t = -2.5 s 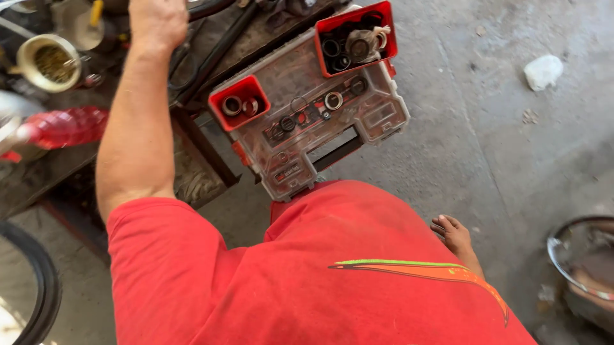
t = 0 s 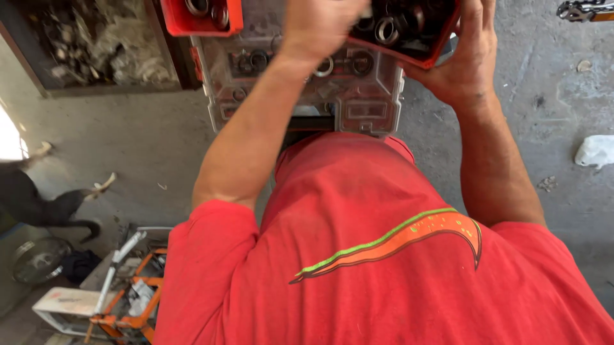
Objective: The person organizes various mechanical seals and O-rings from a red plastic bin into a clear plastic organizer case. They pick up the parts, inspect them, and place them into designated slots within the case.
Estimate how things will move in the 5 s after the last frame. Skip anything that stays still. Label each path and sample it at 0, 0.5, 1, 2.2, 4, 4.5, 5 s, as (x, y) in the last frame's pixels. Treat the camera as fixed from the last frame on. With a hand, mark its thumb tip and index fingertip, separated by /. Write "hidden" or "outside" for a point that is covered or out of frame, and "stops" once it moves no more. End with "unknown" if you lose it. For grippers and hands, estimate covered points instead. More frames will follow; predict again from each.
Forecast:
large red plastic bin: (403, 29) (395, 31) hidden (401, 40) (424, 34) (420, 39) (434, 36)
metal bearing in clear plastic bag: hidden (301, 14) hidden hidden (312, 4) stops
right hand: (396, 57)/outside (407, 57)/(454, 8) unknown

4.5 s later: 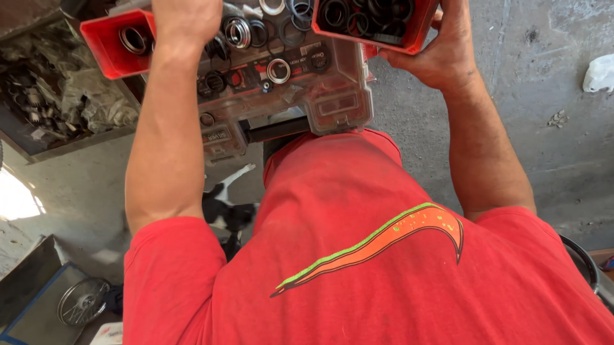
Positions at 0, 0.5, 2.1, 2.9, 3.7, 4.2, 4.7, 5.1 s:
large red plastic bin: (372, 21) (377, 10) (332, 17) (335, 19) (334, 20) (335, 24) (369, 19) (383, 12)
large flat gray ring: hidden hidden hidden hidden hidden (310, 36) (272, 30) (313, 20)
right hand: (383, 51)/outside (404, 37)/outside (359, 13)/outside (368, 6)/outside outside/(371, 1) outside outside outside

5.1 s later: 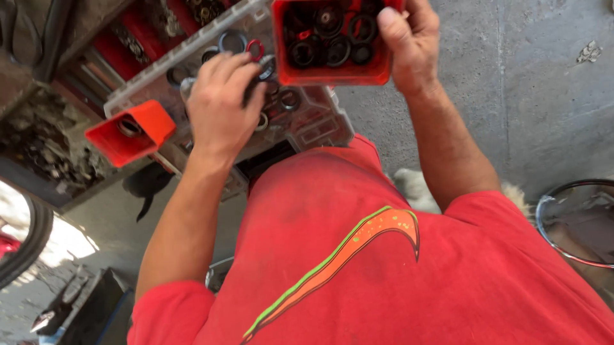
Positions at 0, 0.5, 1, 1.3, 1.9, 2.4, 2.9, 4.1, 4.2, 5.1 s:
large red plastic bin: (334, 40) (303, 61) (334, 57) (319, 65) (311, 68) (300, 84) (316, 81) (299, 148) (277, 172) (236, 218)
large flat gray ring: (263, 66) (249, 43) (249, 43) (249, 43) (249, 43) (249, 43) (249, 43) hidden hidden hidden
left hand: (261, 79)/(257, 66) (351, 54)/(348, 52) (231, 112)/(221, 94) (263, 105)/(251, 114) (318, 96)/(319, 68) (321, 97)/(324, 86) (293, 114)/(279, 108) (212, 178)/(232, 133) (211, 201)/(231, 137) (195, 239)/(212, 181)
right hand: (385, 12)/(383, 1) (352, 50)/(351, 18) (389, 25)/(374, 9) (374, 39)/(360, 13) (360, 49)/(353, 24) (346, 65)/(334, 37) (361, 56)/(351, 31) (346, 146)/(336, 118) (322, 162)/(307, 131) (261, 215)/(256, 215)

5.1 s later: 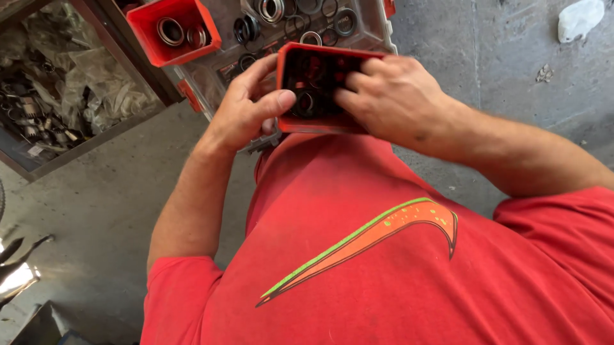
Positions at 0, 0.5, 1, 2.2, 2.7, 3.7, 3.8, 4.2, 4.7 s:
large red plastic bin: (329, 89) (350, 103) (407, 90) (485, 64) (401, 26) (401, 19) (401, 19) (392, 30) (385, 27)
thin dark metal ring: hidden hidden hidden (517, 43) (530, 20) (388, 52) (368, 62) hidden hidden
left hand: (292, 94)/(297, 53) (318, 105)/(321, 62) (376, 96)/(371, 51) (465, 63)/(442, 31) (382, 49)/(366, 37) (383, 62)/(382, 57) (352, 71)/(352, 65) (295, 81)/(284, 64) (296, 80)/(299, 66)
right hand: (350, 97)/(342, 98) (373, 118)/(372, 122) (392, 99)/(374, 86) (515, 46)/(525, 32) (535, 29)/(539, 28) (400, 79)/(398, 68) (388, 81)/(382, 63) (420, 16)/outside (416, 21)/(418, 17)

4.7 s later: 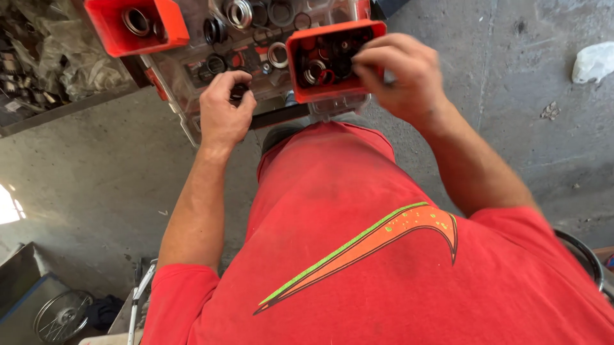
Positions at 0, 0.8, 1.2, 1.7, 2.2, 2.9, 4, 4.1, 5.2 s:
large red plastic bin: (336, 60) (336, 60) (334, 56) (353, 54) (333, 56) (338, 51) (324, 59) (326, 56) (335, 53)
shiny silver bearing cup: (315, 71) (315, 71) (315, 71) (315, 71) (315, 71) hidden (323, 58) (321, 56) (352, 34)
left hand: (246, 94)/(250, 80) (266, 99)/(264, 98) (318, 55)/(320, 57) (323, 55)/(327, 44) (252, 71)/(259, 66) (207, 104)/(213, 102) (232, 85)/(231, 73) (231, 87)/(228, 75) (322, 66)/(319, 58)
right hand: (356, 63)/(355, 60) (345, 64)/(344, 52) (356, 68)/(357, 49) (370, 73)/(371, 52) (340, 60)/(334, 49) (321, 67)/(314, 63) (318, 77)/(327, 57) (315, 73)/(328, 58) (353, 37)/outside

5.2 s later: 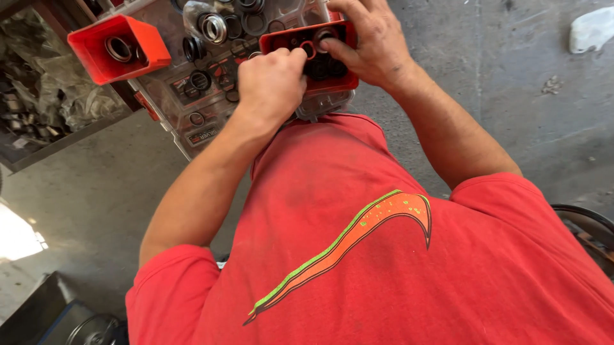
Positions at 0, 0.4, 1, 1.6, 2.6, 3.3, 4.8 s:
large red plastic bin: (310, 59) (322, 55) (330, 51) (328, 59) (319, 57) (312, 54) (314, 54)
shiny silver bearing cup: (325, 39) hidden hidden (340, 39) (326, 38) (313, 36) (321, 38)
black ring with shiny edge: hidden hidden hidden (321, 71) (168, 96) (153, 118) (176, 85)
left hand: (301, 73)/(297, 66) (289, 56)/(292, 64) (290, 56)/(294, 62) (327, 66)/(311, 58) (167, 94)/(167, 102) (169, 106)/(164, 106) (311, 75)/(314, 77)
right hand: (325, 43)/(332, 6) (342, 25)/(339, 9) (348, 22)/(343, 11) (345, 26)/(341, 16) (341, 22)/(335, 10) (333, 19)/(327, 5) (343, 26)/(361, 41)

